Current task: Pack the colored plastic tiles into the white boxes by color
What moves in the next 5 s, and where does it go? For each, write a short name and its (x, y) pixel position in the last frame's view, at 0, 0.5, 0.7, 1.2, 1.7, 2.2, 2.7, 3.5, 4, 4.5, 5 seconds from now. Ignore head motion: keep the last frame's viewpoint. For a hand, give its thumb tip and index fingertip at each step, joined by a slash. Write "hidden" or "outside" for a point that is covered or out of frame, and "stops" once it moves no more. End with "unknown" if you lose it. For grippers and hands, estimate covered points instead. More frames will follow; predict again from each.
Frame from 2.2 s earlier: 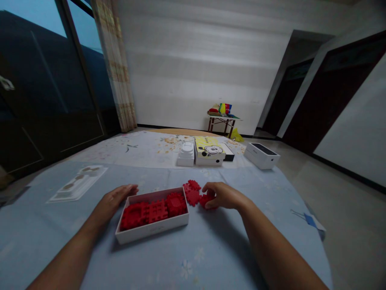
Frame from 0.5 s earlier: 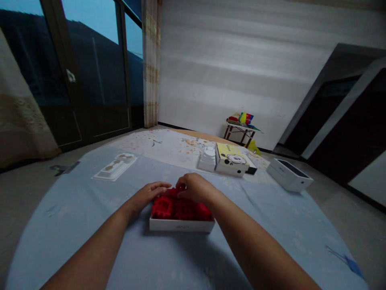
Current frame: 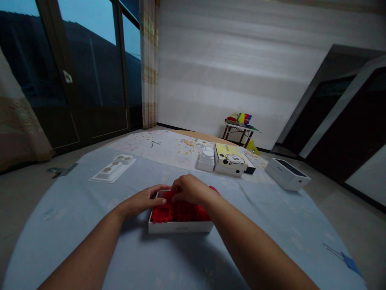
red plastic tile: (169, 195) (179, 186) (177, 189) (167, 196) (163, 197) (171, 193) stops
red plastic gear tile: hidden hidden hidden hidden hidden (216, 200) (220, 200) (221, 201) (220, 197) (222, 197) (228, 190)
left hand: (168, 201)/(174, 190) (162, 214)/(165, 195) (165, 215)/(165, 201) (162, 215)/(162, 206) (164, 200)/(164, 194) (167, 204)/(170, 188) (171, 197)/(174, 191) (162, 183)/(163, 184) (164, 185)/(163, 186) stops
right hand: (173, 202)/(172, 193) (180, 189)/(179, 183) (180, 193)/(178, 186) (170, 202)/(168, 193) (171, 200)/(164, 197) (216, 183)/(213, 179) (217, 194)/(214, 189) (222, 215)/(220, 200) (214, 204)/(218, 194) (221, 204)/(221, 201) (231, 193)/(229, 186)

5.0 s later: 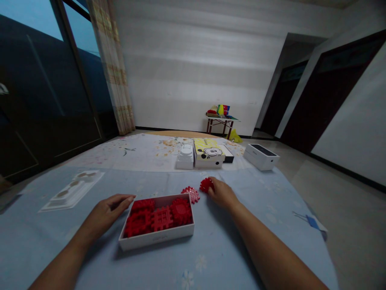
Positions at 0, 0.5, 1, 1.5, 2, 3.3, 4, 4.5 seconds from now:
red plastic gear tile: (206, 185) (206, 187) (176, 188) (163, 200) hidden hidden hidden hidden
light red round gear tile: (191, 194) (191, 194) (191, 194) (191, 194) (191, 194) (198, 186) (199, 186) (201, 196)
left hand: (134, 199)/(137, 199) (135, 199)/(137, 199) (139, 201)/(142, 202) (138, 200)/(143, 193) (145, 201)/(147, 195) (138, 196)/(136, 194) (135, 196)/(134, 197) (136, 196)/(136, 197)
right hand: (210, 188)/(208, 181) (209, 190)/(205, 186) (180, 192)/(174, 189) (166, 205)/(160, 197) (176, 186)/(173, 184) (198, 192)/(196, 185) (199, 192)/(196, 183) (204, 200)/(199, 197)

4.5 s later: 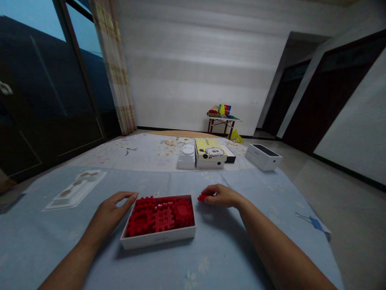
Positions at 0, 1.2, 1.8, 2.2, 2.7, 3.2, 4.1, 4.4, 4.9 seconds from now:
light red round gear tile: (203, 197) (166, 197) (164, 201) hidden hidden hidden hidden hidden hidden
red square plastic tile: hidden hidden hidden (208, 206) (206, 196) (188, 188) (180, 199) stops
left hand: (138, 196)/(138, 197) (154, 210)/(159, 206) (139, 197)/(142, 195) (138, 196)/(139, 195) (139, 198)/(140, 199) (140, 197)/(142, 200) (140, 195)/(142, 197) (170, 218)/(179, 209) (177, 225)/(183, 223)
right hand: (206, 201)/(201, 197) (169, 196)/(164, 198) (167, 200)/(161, 200) (198, 190)/(195, 186) (206, 196)/(203, 198) (191, 183)/(187, 183) (181, 198)/(178, 199) (182, 197)/(180, 196) (180, 200)/(180, 200)

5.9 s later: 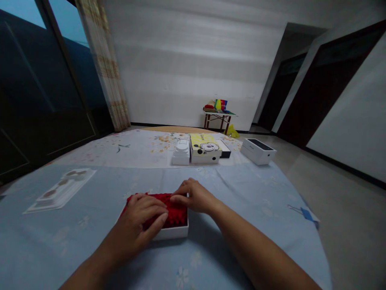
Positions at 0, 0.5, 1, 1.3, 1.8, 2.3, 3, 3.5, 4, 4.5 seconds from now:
white phone box base: (163, 222) (163, 222) (163, 222) (163, 222) (163, 222) (163, 222) (163, 222) (163, 222) (151, 226) (158, 225)
left hand: (165, 219)/(169, 215) (142, 195)/(145, 191) (145, 198)/(148, 195) (146, 197)/(149, 194) (142, 196)/(145, 190) (142, 197)/(145, 191) (141, 196)/(143, 191) (145, 200)/(148, 195) (141, 194)/(149, 193) (145, 192)/(157, 195)
right hand: (170, 199)/(171, 198) (173, 202)/(170, 197) (177, 208)/(174, 204) (176, 207)/(173, 201) (177, 208)/(174, 206) (179, 197)/(176, 195) (179, 196)/(180, 197) (178, 206)/(178, 210) (169, 220)/(167, 192) (174, 220)/(171, 192)

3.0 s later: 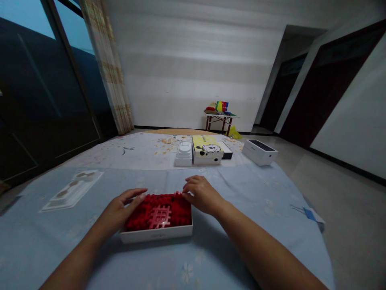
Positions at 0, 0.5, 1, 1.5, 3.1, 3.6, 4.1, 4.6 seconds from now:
white phone box base: (157, 220) (157, 220) (157, 222) (164, 220) (196, 194) (201, 199) stops
white molded box insert: (72, 190) (72, 190) (72, 190) (72, 190) (129, 161) (185, 164) (208, 177) (227, 180)
left hand: (146, 196)/(147, 191) (150, 199)/(153, 195) (146, 194)/(153, 193) (150, 192)/(161, 194) (132, 171)/(126, 176) (182, 183)/(172, 169) (195, 199)/(182, 170) (180, 177)/(170, 163)
right hand: (182, 195)/(183, 197) (181, 205)/(182, 209) (173, 218)/(171, 192) (178, 218)/(174, 192) (214, 206)/(213, 174) (223, 181)/(220, 163) (231, 177)/(221, 163) (233, 166)/(224, 173)

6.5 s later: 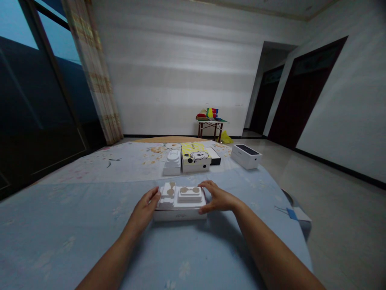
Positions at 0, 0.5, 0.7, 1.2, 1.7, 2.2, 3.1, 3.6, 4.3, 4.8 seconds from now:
white phone box base: (180, 210) (180, 210) (180, 210) (180, 210) (180, 210) (183, 210) (237, 165) (234, 162) (239, 166) (239, 166)
white molded box insert: (180, 196) (182, 196) (182, 196) (182, 196) (182, 196) (181, 197) (238, 159) (235, 157) (238, 160) (238, 160)
left hand: (161, 191)/(161, 188) (164, 196)/(163, 192) (164, 197)/(163, 193) (164, 199)/(165, 194) (160, 198)/(162, 193) (143, 197)/(148, 195) (149, 197)/(154, 197) (148, 200)/(154, 199) (148, 202)/(154, 201) (149, 202)/(154, 202)
right hand: (201, 216)/(197, 188) (198, 205)/(196, 186) (198, 204)/(195, 186) (198, 204)/(195, 189) (201, 204)/(202, 178) (202, 218)/(199, 179) (241, 172)/(256, 158) (235, 167)/(251, 159) (216, 159)/(223, 151) (209, 159)/(219, 152)

